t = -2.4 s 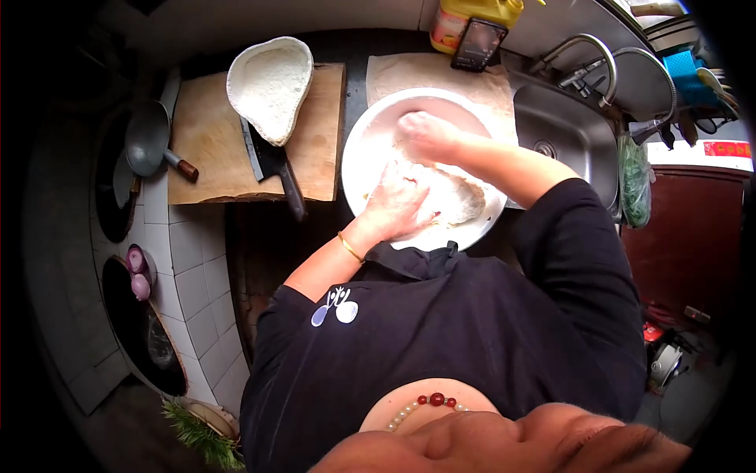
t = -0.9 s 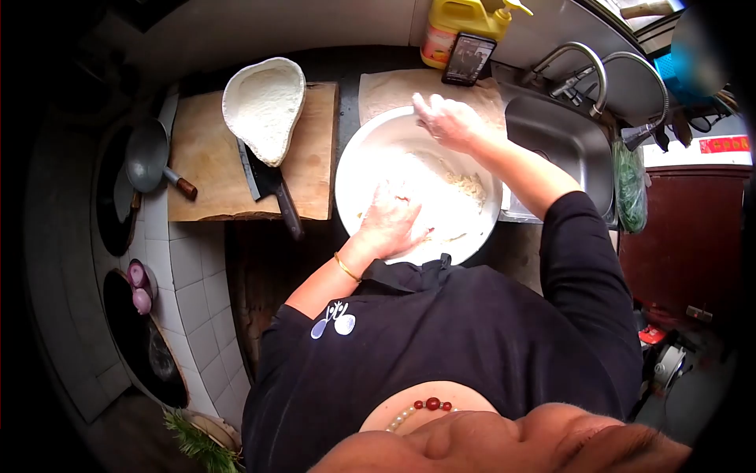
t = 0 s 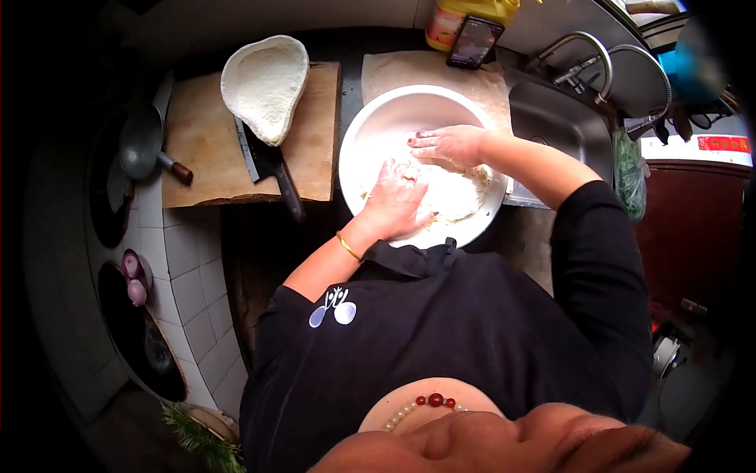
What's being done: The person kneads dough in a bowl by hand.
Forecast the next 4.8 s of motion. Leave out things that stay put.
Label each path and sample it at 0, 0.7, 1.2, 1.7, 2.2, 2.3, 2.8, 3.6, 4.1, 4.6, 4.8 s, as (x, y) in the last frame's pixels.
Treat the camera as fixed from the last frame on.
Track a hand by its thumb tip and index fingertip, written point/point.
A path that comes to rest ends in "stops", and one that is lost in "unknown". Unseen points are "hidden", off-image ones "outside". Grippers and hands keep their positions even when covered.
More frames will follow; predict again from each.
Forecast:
lump of white dough: (439, 192) (442, 189) (430, 164) (443, 144) (441, 144) (442, 146) (437, 145) (452, 145) (442, 141) (433, 140) (434, 139)
left hand: (431, 213)/(424, 175) (415, 205)/(433, 156) (429, 151)/(434, 118) (433, 150)/(429, 125) (433, 130)/(423, 122) (437, 128)/(422, 121) (433, 127)/(419, 124) (459, 156)/(475, 141) (438, 142)/(453, 125) (444, 127)/(450, 110) (444, 131)/(452, 110)
right hand: (442, 163)/(413, 154) (446, 159)/(442, 156) (455, 192)/(437, 146) (468, 161)/(475, 134) (469, 185)/(471, 172) (467, 186)/(471, 173) (445, 178)/(447, 173) (474, 179)/(474, 166) (457, 149)/(460, 128) (451, 183)/(447, 180) (475, 162)/(475, 153)

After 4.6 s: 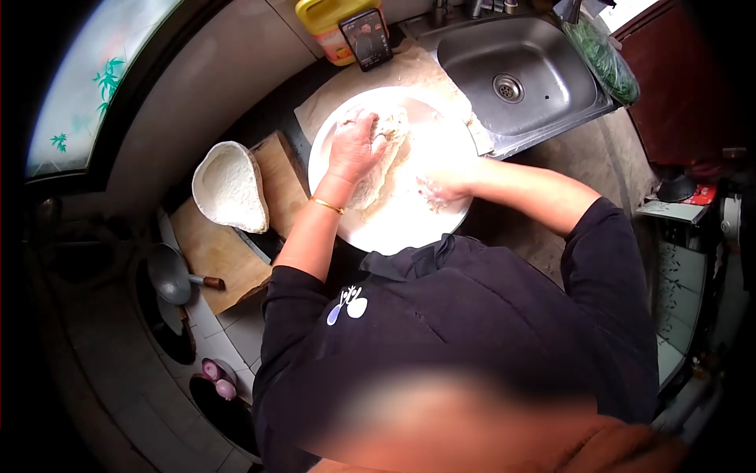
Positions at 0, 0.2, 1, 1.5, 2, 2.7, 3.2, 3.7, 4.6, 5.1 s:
lump of white dough: (378, 154) (381, 152) (379, 150) (379, 153) (370, 157) (372, 159) (366, 165) (368, 165) (372, 167) (376, 159)
left hand: (380, 137)/(376, 119) (385, 138)/(379, 116) (386, 137)/(381, 117) (389, 138)/(383, 116) (371, 183)/(346, 151) (391, 199)/(398, 180) (384, 191)/(390, 176) (381, 195)/(389, 185) (373, 194)/(373, 174) (361, 171)/(364, 157)
right hand: (423, 178)/(420, 176) (436, 144)/(434, 135) (435, 172)/(431, 170) (420, 196)/(418, 192) (415, 210)/(406, 196) (413, 222)/(408, 214) (380, 157)/(367, 140) (385, 156)/(361, 139) (384, 150)/(365, 137) (388, 215)/(381, 203)

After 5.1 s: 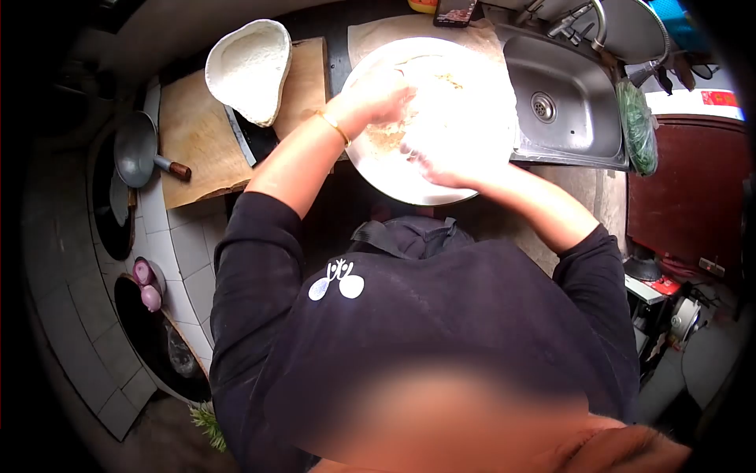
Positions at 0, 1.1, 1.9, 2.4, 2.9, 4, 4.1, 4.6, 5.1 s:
lump of white dough: (421, 102) (418, 103) (421, 105) (423, 102) (421, 100) (409, 108) (410, 105) (428, 103) (434, 119)
left hand: (401, 106)/(408, 95) (402, 98)/(402, 88) (405, 101)/(399, 91) (405, 98)/(399, 91) (396, 108)/(399, 102) (395, 123)/(399, 89) (393, 120)/(394, 85) (408, 115)/(398, 102) (427, 135)/(416, 133)
right hand: (415, 157)/(409, 144) (415, 176)/(411, 164) (432, 172)/(429, 156) (401, 171)/(402, 156) (423, 118)/(422, 112) (411, 92)/(411, 76) (434, 102)/(436, 85) (456, 111)/(459, 104) (464, 92)/(463, 72)

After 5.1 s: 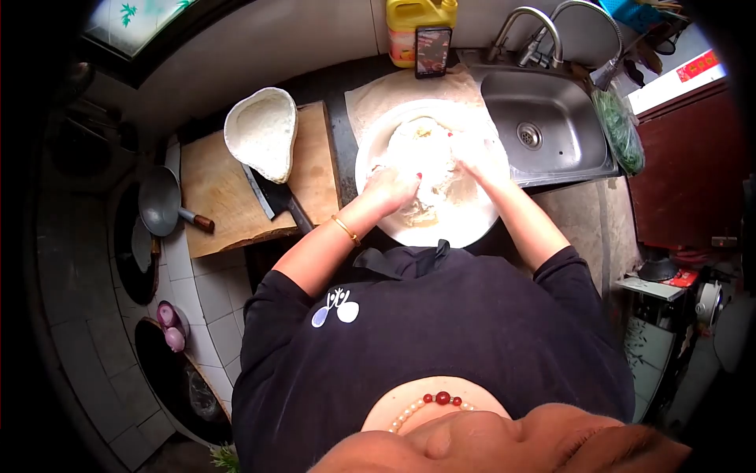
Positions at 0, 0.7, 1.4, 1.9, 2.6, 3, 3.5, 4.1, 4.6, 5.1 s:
lump of white dough: (423, 163) (409, 167) (428, 176) (424, 173) (433, 189) (436, 196) (429, 184) (432, 190) (423, 203) (419, 172)
left hand: (419, 178)/(410, 178) (393, 155)/(382, 166) (409, 142)/(382, 130) (418, 121)/(413, 127) (432, 171)/(427, 151) (427, 191)/(419, 172) (414, 158)/(407, 144) (423, 199)/(412, 163) (414, 191)/(409, 179) (409, 145)/(403, 132)
right hand: (444, 135)/(441, 118) (439, 146)/(431, 145) (433, 160)/(431, 152) (396, 150)/(392, 137) (419, 144)/(413, 142) (442, 181)/(431, 166) (423, 155)/(420, 141) (429, 182)/(417, 141) (417, 200)/(418, 185) (414, 144)/(412, 124)

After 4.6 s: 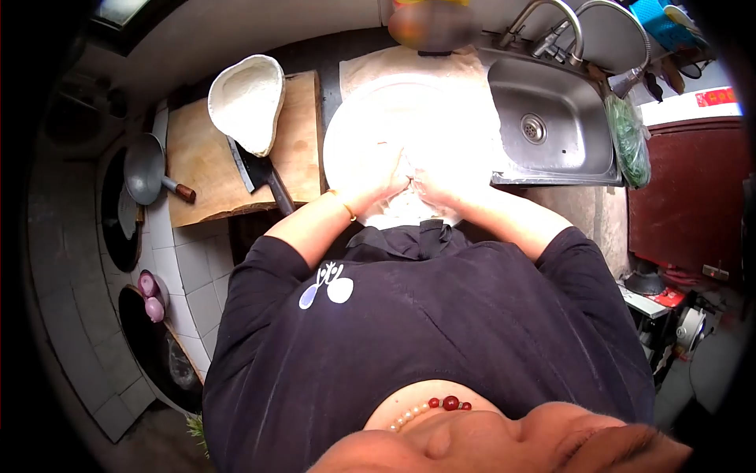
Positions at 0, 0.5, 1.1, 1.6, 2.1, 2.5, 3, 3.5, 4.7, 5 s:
lump of white dough: (409, 189) (409, 155) (400, 149) (400, 151) (405, 141) (400, 149) (400, 148) (406, 130) (398, 122) (397, 123)
left hand: (401, 176)/(396, 163) (400, 126)/(396, 111) (389, 168)/(384, 139) (395, 126)/(388, 115) (393, 117)/(388, 100) (389, 151)/(394, 130) (393, 125)/(385, 123) (403, 145)/(399, 111) (394, 126)/(398, 122) (388, 124)/(387, 123)
right hand: (403, 186)/(406, 169) (407, 125)/(408, 103) (395, 158)/(395, 133) (392, 135)/(395, 122) (404, 97)/(408, 81) (401, 148)/(401, 128) (400, 131)/(399, 118) (415, 118)/(409, 94) (386, 117)/(383, 111) (385, 113)/(384, 111)

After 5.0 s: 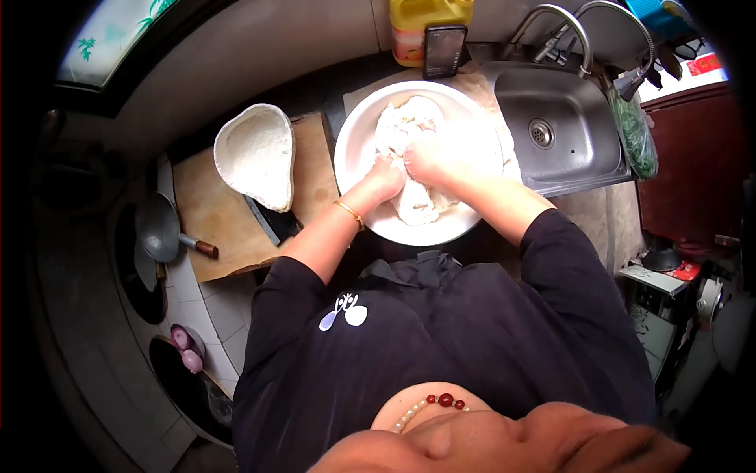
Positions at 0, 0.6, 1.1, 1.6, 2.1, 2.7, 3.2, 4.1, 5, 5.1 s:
lump of white dough: (416, 161) (424, 163) (421, 188) (421, 172) (423, 180) (417, 189) (424, 173) (423, 195) (424, 177) (421, 172)
left hand: (406, 162)/(403, 158) (393, 107)/(403, 114) (425, 204)/(412, 161) (406, 141)/(397, 124) (418, 204)/(416, 153) (414, 189)/(404, 164) (411, 152)/(400, 131) (417, 200)/(405, 174) (413, 167)/(405, 137) (412, 162)/(402, 140)
right hand: (405, 156)/(402, 152) (429, 99)/(422, 101) (424, 184)/(416, 182) (419, 141)/(413, 123) (430, 170)/(417, 123) (422, 188)/(411, 166) (422, 157)/(409, 124) (423, 177)/(415, 174) (446, 169)/(441, 165) (449, 158)/(443, 157)

